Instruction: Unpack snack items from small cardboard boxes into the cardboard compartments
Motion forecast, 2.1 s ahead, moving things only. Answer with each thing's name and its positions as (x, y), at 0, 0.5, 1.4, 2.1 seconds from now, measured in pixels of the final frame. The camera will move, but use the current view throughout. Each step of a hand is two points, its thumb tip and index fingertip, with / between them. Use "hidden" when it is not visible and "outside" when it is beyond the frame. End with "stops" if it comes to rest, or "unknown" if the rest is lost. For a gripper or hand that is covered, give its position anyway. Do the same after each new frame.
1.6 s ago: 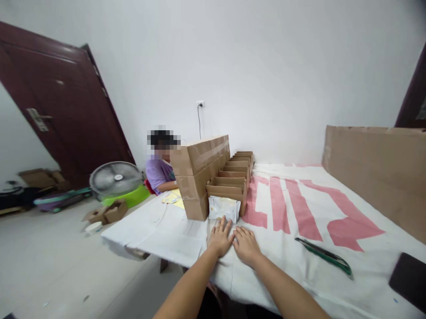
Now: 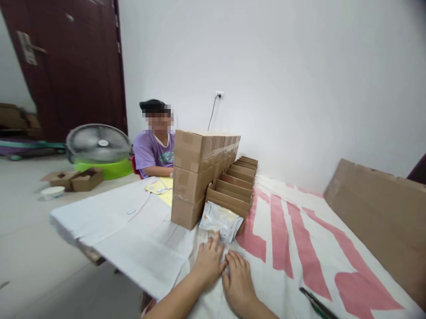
left hand: (223, 262)/(224, 248) (221, 267)/(226, 249) (233, 278)/(237, 264) (236, 268)/(239, 264)
right hand: (225, 272)/(224, 257) (227, 277)/(222, 265) (230, 277)/(225, 269) (234, 268)/(227, 260)

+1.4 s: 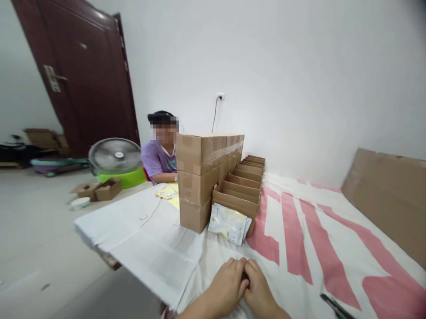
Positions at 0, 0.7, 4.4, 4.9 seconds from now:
left hand: (244, 282)/(248, 267) (247, 271)/(250, 266) (243, 258)/(242, 249) (241, 256)/(240, 243)
right hand: (241, 280)/(236, 272) (245, 271)/(238, 262) unknown

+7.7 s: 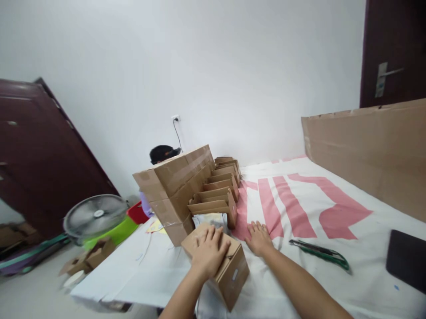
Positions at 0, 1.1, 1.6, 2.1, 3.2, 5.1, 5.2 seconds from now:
small brown cardboard box: (218, 264) (224, 248) (228, 257) (232, 260) stops
green utility knife: (322, 253) (322, 253) (322, 253) hidden (206, 226) hidden (304, 262)
left hand: (226, 241)/(221, 229) (204, 229)/(205, 224) (203, 239)/(204, 239) (197, 245)/(204, 232) (198, 246)/(205, 228) (199, 247)/(208, 235) (200, 247)/(208, 235)

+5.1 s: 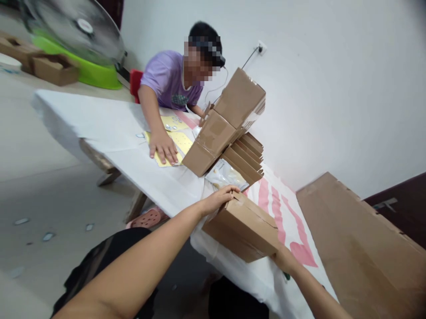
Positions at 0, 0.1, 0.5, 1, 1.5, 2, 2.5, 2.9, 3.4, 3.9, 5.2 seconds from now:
small brown cardboard box: (242, 228) (242, 227) (243, 233) (245, 237) (245, 237) (248, 233) (249, 228) (250, 232) (254, 235) (255, 240) (256, 236)
left hand: (233, 197)/(239, 192) (233, 197)/(239, 193) (239, 199)/(244, 195) (241, 202)/(246, 197) (241, 202)/(247, 198) (241, 202)/(246, 199) (243, 201)/(246, 197) (241, 201)/(245, 196) (243, 198)/(240, 202) (255, 216)/(253, 213) (257, 235)/(255, 229)

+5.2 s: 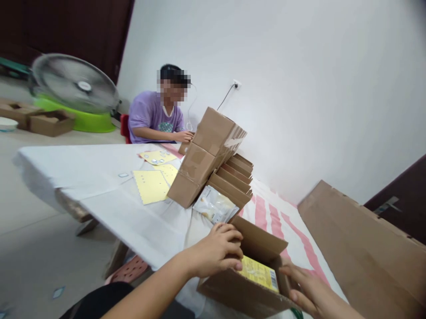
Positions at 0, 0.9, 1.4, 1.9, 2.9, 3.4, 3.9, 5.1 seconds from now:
small brown cardboard box: (249, 273) (248, 272) (249, 273) (249, 271) (250, 264) (250, 264) (250, 264) (222, 228)
yellow snack box: (258, 274) (258, 274) (258, 274) (250, 267) (323, 215) (268, 189) (261, 195) (237, 276)
left hand: (244, 273)/(243, 265) (230, 247)/(230, 237) (229, 255)/(231, 242) (226, 255)/(232, 243) (254, 213)/(252, 183) (253, 188)/(250, 181) (244, 195)/(237, 186) (193, 208)/(202, 210)
right hand: (288, 292)/(278, 272) (277, 312)/(271, 273) (270, 280)/(259, 254) (262, 268)/(259, 266) (309, 213)/(307, 195) unknown

